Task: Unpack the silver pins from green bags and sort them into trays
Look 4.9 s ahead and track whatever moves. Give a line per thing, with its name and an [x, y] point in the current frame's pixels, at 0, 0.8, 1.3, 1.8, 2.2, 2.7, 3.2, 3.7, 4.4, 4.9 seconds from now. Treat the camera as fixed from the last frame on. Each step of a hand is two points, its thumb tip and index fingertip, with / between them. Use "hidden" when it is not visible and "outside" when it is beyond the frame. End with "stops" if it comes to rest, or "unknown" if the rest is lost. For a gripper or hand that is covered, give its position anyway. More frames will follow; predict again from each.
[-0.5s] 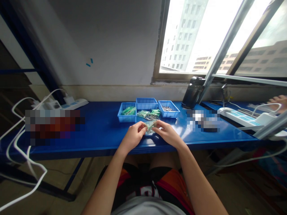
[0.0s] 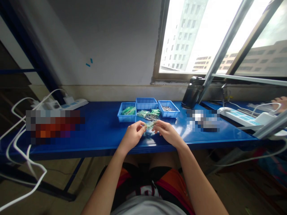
left hand: [146, 126]/[147, 129] [148, 130]/[148, 126] [148, 128]/[152, 127] [145, 126]/[146, 127] [145, 125]/[145, 127] [146, 126]/[146, 126] [146, 125]/[147, 125] [148, 127]/[148, 128] [151, 128]/[154, 128] [149, 128]/[152, 126]

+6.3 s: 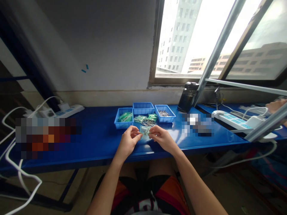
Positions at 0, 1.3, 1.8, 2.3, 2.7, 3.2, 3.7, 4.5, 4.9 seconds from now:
single silver pin: hidden hidden hidden hidden hidden [154, 124] [145, 135] stops

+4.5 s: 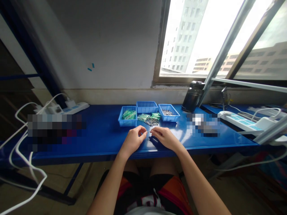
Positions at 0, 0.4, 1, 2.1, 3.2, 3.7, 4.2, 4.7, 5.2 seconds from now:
left hand: [146, 132]/[147, 133] [146, 132]/[148, 132] [147, 132]/[149, 130] [150, 134]/[151, 136] [152, 137]/[155, 134] [148, 134]/[149, 135] [149, 135]/[149, 138] [151, 133]/[152, 137] [150, 134]/[149, 139]

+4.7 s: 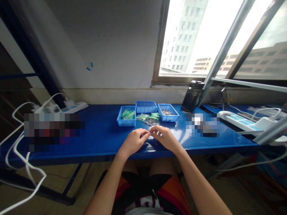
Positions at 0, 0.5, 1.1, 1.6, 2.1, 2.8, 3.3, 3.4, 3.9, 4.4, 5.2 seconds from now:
single silver pin: [149, 133] [147, 134] [151, 124] [153, 102] hidden hidden hidden hidden hidden hidden hidden
bunch of silver pins: hidden hidden hidden hidden [166, 113] [165, 110] [164, 105] [162, 104] [144, 114] [140, 115] [140, 120]
left hand: [150, 134]/[151, 137] [148, 135]/[148, 139] [145, 131]/[146, 133] [144, 131]/[145, 135] [145, 131]/[146, 135] [145, 132]/[146, 135] [145, 132]/[146, 135] [145, 132]/[146, 135] [145, 132]/[146, 135] [145, 132]/[146, 135] [143, 130]/[145, 134]
right hand: [151, 133]/[150, 134] [152, 137]/[147, 135] [151, 124]/[150, 125] [153, 104]/[153, 102] unknown

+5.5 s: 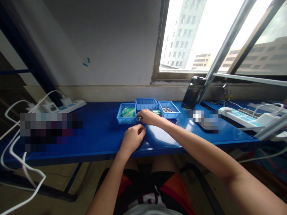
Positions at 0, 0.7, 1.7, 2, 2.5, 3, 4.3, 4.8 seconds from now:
green plastic bag: hidden hidden [153, 102] [153, 124] [152, 130] [150, 129] [149, 130] [151, 131]
left hand: [145, 129]/[146, 133] [146, 132]/[147, 133] [136, 128]/[136, 127] [134, 127]/[134, 125] [141, 128]/[141, 128] [146, 128]/[144, 129] [148, 135]/[146, 125] [148, 135]/[145, 136]
right hand: [142, 120]/[138, 120] [142, 122]/[137, 116] [159, 102]/[156, 102] [160, 122]/[158, 122] [159, 127]/[157, 127] [156, 126]/[152, 127] [154, 132]/[151, 124] [151, 134]/[150, 132]

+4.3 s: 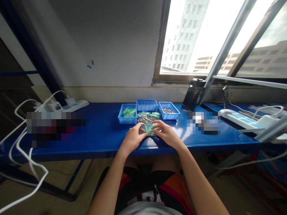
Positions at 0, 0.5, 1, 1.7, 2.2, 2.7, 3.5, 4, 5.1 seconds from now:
left hand: [148, 134]/[146, 125] [147, 134]/[145, 135] [152, 134]/[145, 140] [152, 136]/[148, 136] [152, 133]/[150, 133] [149, 132]/[149, 135] [152, 135]/[155, 130] [148, 132]/[150, 128] [144, 128]/[147, 128]
right hand: [153, 131]/[151, 124] [151, 133]/[150, 131] [151, 133]/[149, 132] [151, 137]/[148, 133] [152, 132]/[150, 131] [154, 130]/[154, 126] [153, 131]/[150, 126] [154, 129]/[151, 124] [156, 132]/[151, 126]

